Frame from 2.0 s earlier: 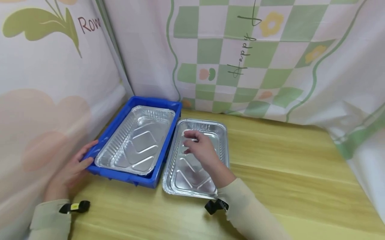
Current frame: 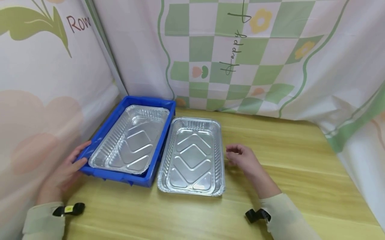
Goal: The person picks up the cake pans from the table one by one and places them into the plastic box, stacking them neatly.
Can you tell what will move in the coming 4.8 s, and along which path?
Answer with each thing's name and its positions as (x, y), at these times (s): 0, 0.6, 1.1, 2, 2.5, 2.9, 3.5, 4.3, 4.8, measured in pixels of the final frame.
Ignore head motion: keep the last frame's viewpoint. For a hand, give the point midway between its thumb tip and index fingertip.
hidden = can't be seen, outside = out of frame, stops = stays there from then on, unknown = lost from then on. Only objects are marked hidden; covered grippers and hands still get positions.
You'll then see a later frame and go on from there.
aluminum foil cake pan: (193, 155) (193, 155) (193, 155) (193, 156) (195, 153) (198, 149) (199, 145) (190, 141) (187, 136)
right hand: (234, 151) (230, 155) (229, 156) (228, 157) (232, 152) (234, 149) (237, 145) (229, 142) (226, 138)

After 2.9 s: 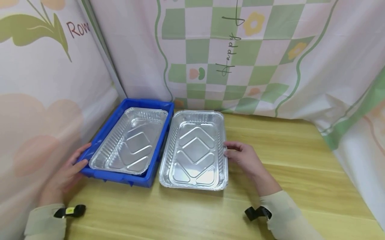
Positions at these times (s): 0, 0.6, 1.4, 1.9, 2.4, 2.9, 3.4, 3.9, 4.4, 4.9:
aluminum foil cake pan: (196, 149) (197, 145) (188, 141) (184, 137) (175, 134) (166, 134) (152, 133) (140, 132) (131, 133) (133, 135)
right hand: (231, 148) (234, 145) (226, 141) (223, 138) (215, 135) (205, 135) (191, 135) (179, 134) (168, 133) (165, 133)

